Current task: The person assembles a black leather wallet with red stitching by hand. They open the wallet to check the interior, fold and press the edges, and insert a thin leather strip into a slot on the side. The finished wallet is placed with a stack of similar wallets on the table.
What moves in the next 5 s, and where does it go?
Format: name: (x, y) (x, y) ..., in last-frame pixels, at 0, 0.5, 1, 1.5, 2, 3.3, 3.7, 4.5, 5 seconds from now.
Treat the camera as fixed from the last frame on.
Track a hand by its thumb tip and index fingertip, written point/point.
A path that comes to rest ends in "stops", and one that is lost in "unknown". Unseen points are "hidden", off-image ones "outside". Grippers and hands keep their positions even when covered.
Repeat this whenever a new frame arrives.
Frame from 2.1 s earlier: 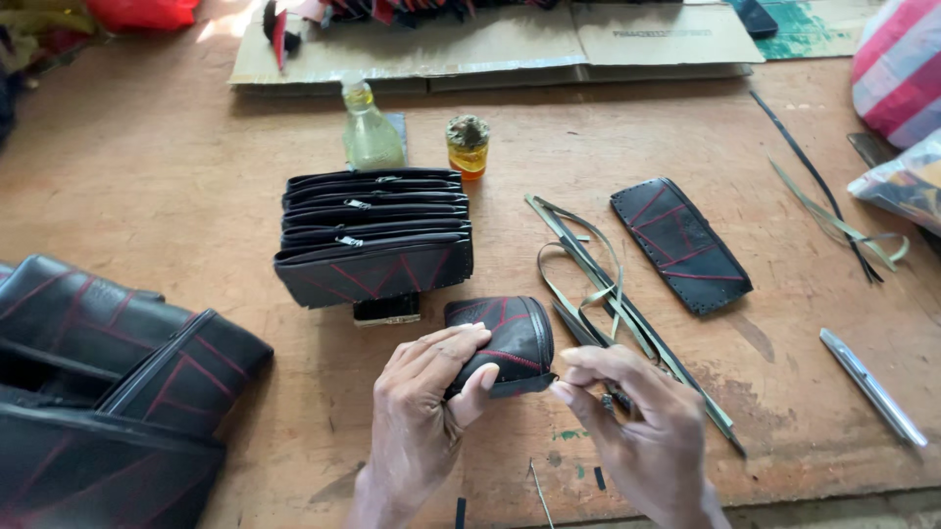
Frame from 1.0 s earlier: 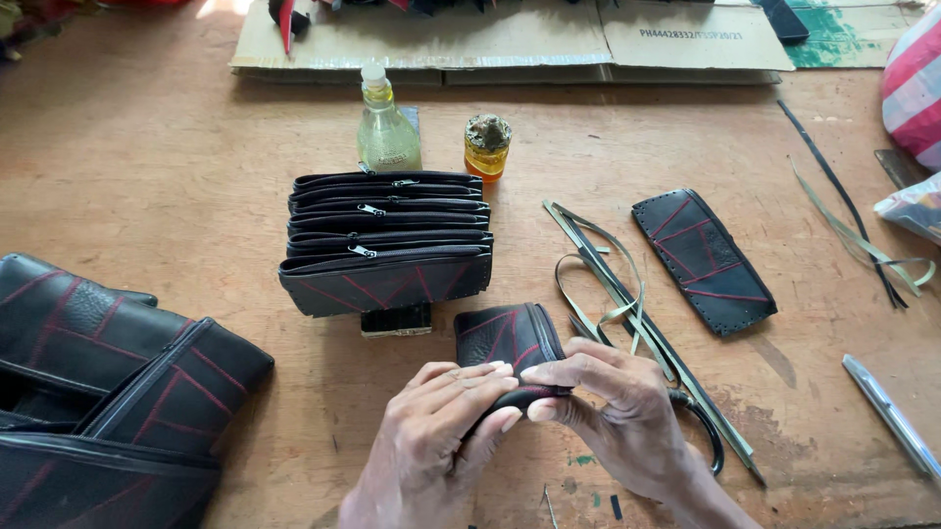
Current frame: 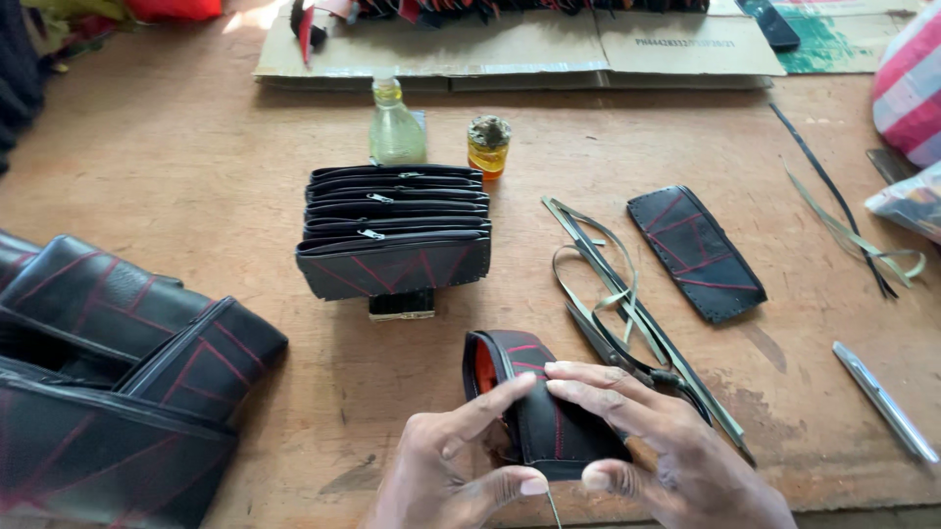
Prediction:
black wallet with red stitching and orange lining: (537, 404) (534, 374) (507, 348) (467, 376) (481, 409) (450, 427) (451, 428) (440, 425) (428, 426)
left hand: (541, 489)/(521, 377) (527, 437)/(523, 344) (511, 402)/(500, 376) (524, 446)/(543, 379) (546, 476)/(562, 386) (527, 501)/(533, 425) (528, 478)/(533, 435) (511, 492)/(505, 431) (480, 462)/(484, 442)
right hand: (586, 485)/(557, 386) (587, 458)/(552, 361) (541, 417)/(529, 369) (544, 448)/(517, 403) (558, 468)/(556, 408) (540, 455)/(524, 449) (539, 443)/(529, 444) (538, 456)/(515, 403) (511, 459)/(498, 404)

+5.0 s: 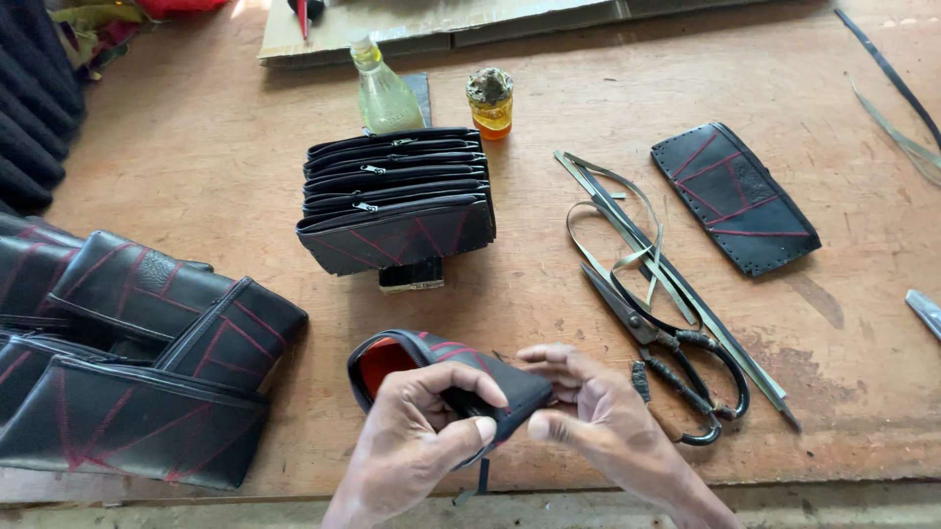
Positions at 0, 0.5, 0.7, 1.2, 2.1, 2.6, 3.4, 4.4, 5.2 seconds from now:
black wallet with red stitching and orange lining: (448, 391) (445, 389) (437, 395) (443, 378) (460, 404) (453, 412) (470, 387) (457, 362) (443, 358)
left hand: (495, 425)/(501, 406) (475, 431)/(474, 415) (441, 399)/(453, 399) (441, 419)/(451, 370) (487, 469)/(481, 440) (456, 464)/(459, 452) (498, 496)/(492, 467) (463, 448)/(474, 416) (444, 422)/(442, 387)
right hand: (535, 423)/(524, 369) (575, 404)/(567, 360) (520, 425)/(520, 340) (522, 401)/(519, 360) (498, 451)/(490, 409) (488, 441)/(499, 410) (533, 485)/(527, 457) (496, 399)/(510, 391) (471, 389)/(492, 378)

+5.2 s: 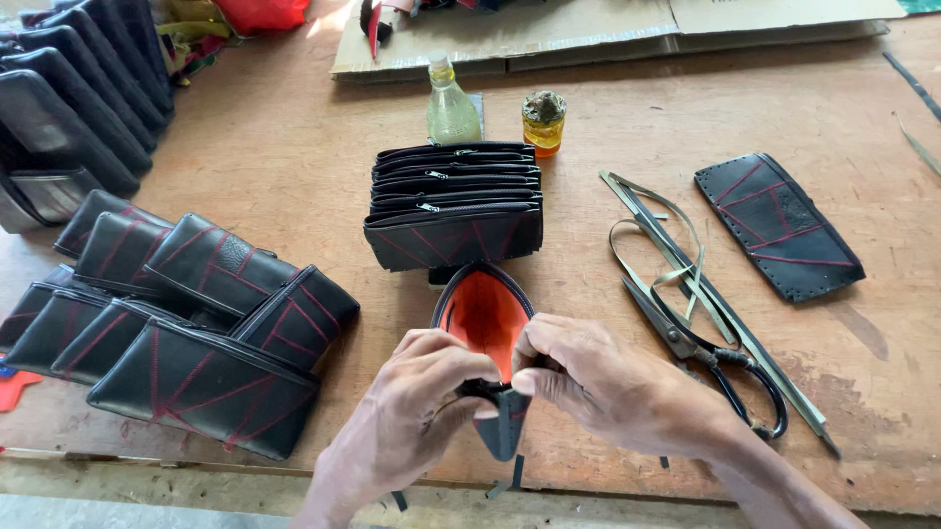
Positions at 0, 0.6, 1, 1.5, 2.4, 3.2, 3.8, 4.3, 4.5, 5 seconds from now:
black wallet with red stitching and orange lining: (490, 353) (482, 355) (472, 349) (492, 357) (481, 363) (489, 358) (506, 355) (509, 352) stops
left hand: (486, 413)/(489, 378) (477, 391)/(487, 382) (462, 373)/(470, 364) (495, 408)/(492, 317) (493, 401)/(496, 328) (505, 414)/(513, 393) (531, 423)/(540, 374) (537, 432)/(547, 348) (538, 432)/(540, 358) (539, 426)/(558, 372)
right hand: (515, 383)/(533, 376) (508, 377)/(517, 363) (501, 367)/(505, 345) (527, 380)/(535, 363) (520, 391)/(526, 374) (533, 404)/(532, 387) (574, 422)/(521, 401) (569, 417)/(549, 407) (572, 421)/(555, 401) (561, 403)/(553, 389)

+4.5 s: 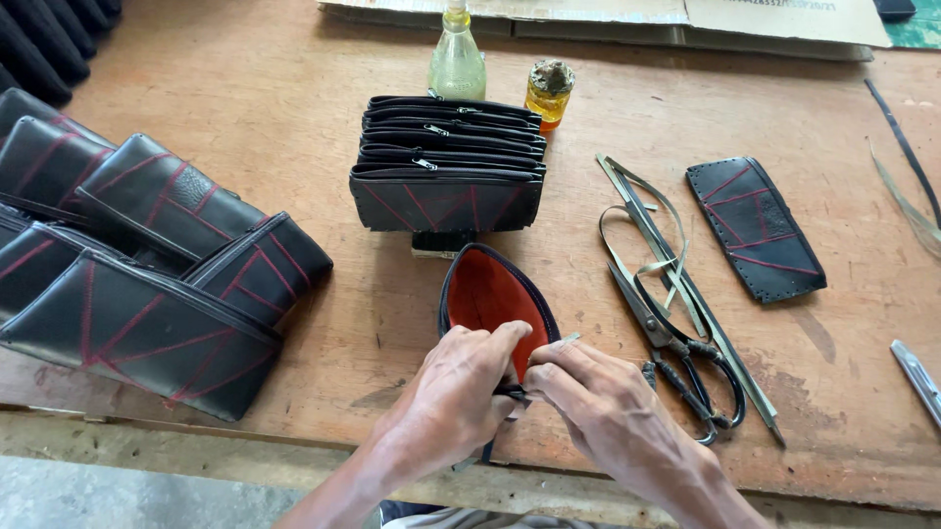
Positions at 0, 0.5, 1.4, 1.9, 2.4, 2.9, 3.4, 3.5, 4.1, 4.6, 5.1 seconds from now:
black wallet with red stitching and orange lining: (496, 326) (499, 324) (507, 323) (509, 327) (544, 307) (567, 383) (561, 394) (560, 392) (548, 389) (498, 412) (470, 398)
left hand: (514, 409)/(524, 335) (516, 403)/(541, 351) (529, 417)/(543, 380) (520, 373)/(538, 357) (490, 410)/(573, 343) (518, 437)/(530, 354) (529, 421)/(528, 377) (530, 417)/(533, 381) (545, 423)/(539, 391) (517, 430)/(555, 330) (456, 466)/(472, 350)
right hand: (550, 400)/(536, 380) (540, 382)/(535, 367) (573, 401)/(560, 377) (561, 374)/(563, 361) (583, 349)/(593, 270) (605, 413)/(557, 337) (604, 452)/(575, 366) (602, 441)/(575, 375) (578, 437)/(571, 387) (553, 448)/(567, 333) (520, 432)/(550, 410)

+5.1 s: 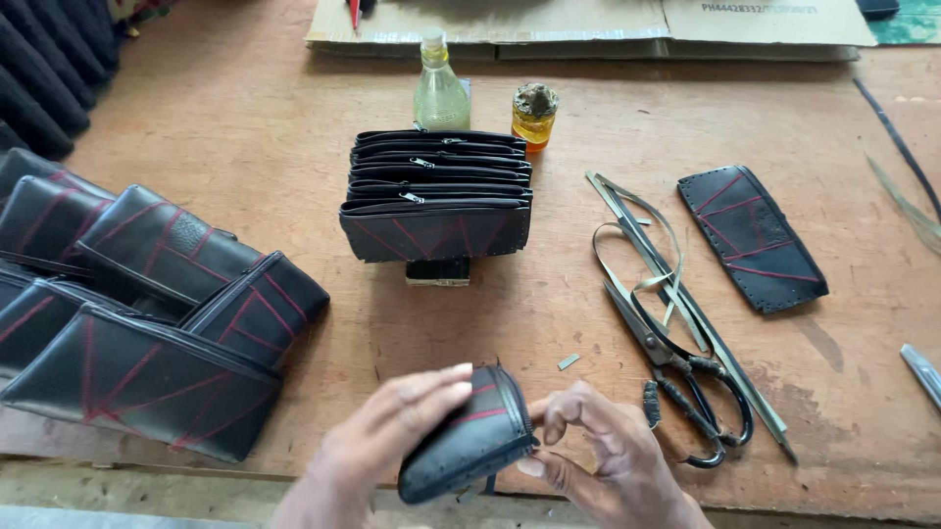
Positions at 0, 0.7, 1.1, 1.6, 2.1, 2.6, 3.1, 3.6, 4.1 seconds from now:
black wallet with red stitching and orange lining: (468, 433) (470, 442) (455, 431) (456, 412) (515, 414) (516, 416) (521, 428) (467, 368) (466, 364)
left hand: (455, 508)/(465, 387) (476, 478)/(464, 396) (499, 489)/(477, 415) (437, 370)/(455, 359) (528, 408)/(515, 354) (527, 419)/(514, 363) (522, 436)/(517, 388) (443, 339)/(467, 338) (442, 337)/(462, 335)
right hand: (522, 465)/(550, 440) (522, 477)/(495, 413) (492, 440)/(494, 414) (497, 393)/(473, 304) (534, 356)/(534, 314) (523, 376)/(536, 321) (518, 407)/(529, 381) (559, 355)/(549, 336) (547, 393)/(530, 366)

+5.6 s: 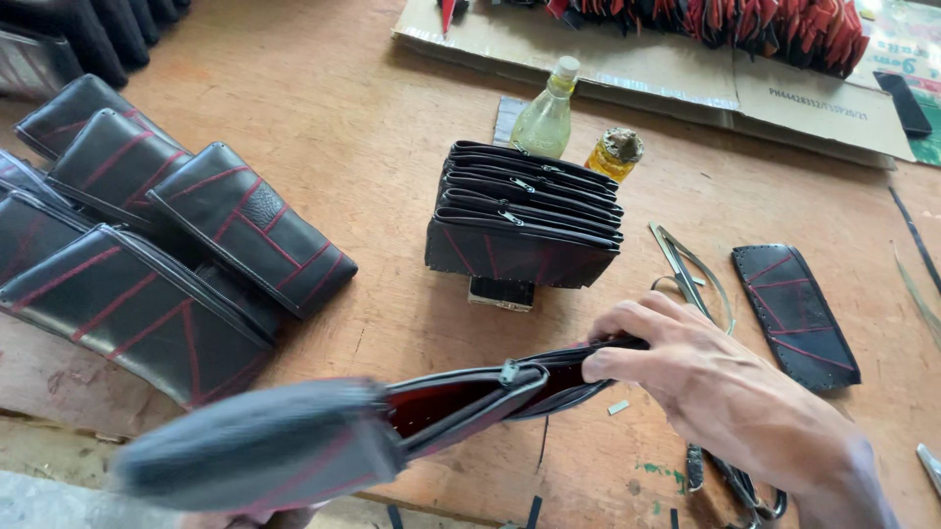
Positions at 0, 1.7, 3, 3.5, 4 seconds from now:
black wallet with red stitching and orange lining: (556, 379) (292, 272) hidden hidden hidden
flat black wallet with punched edge holes: (794, 317) (794, 317) (934, 316) (777, 303) (594, 400)
left hand: (313, 475)/(291, 404) (389, 389)/(342, 357) (578, 408)/(587, 392) (585, 393)/(606, 355) (555, 428)/(536, 385)
right hand: (642, 389)/(588, 379) (456, 385)/(453, 314) outside/(939, 370) (782, 384)/(794, 364) (646, 448)/(652, 413)

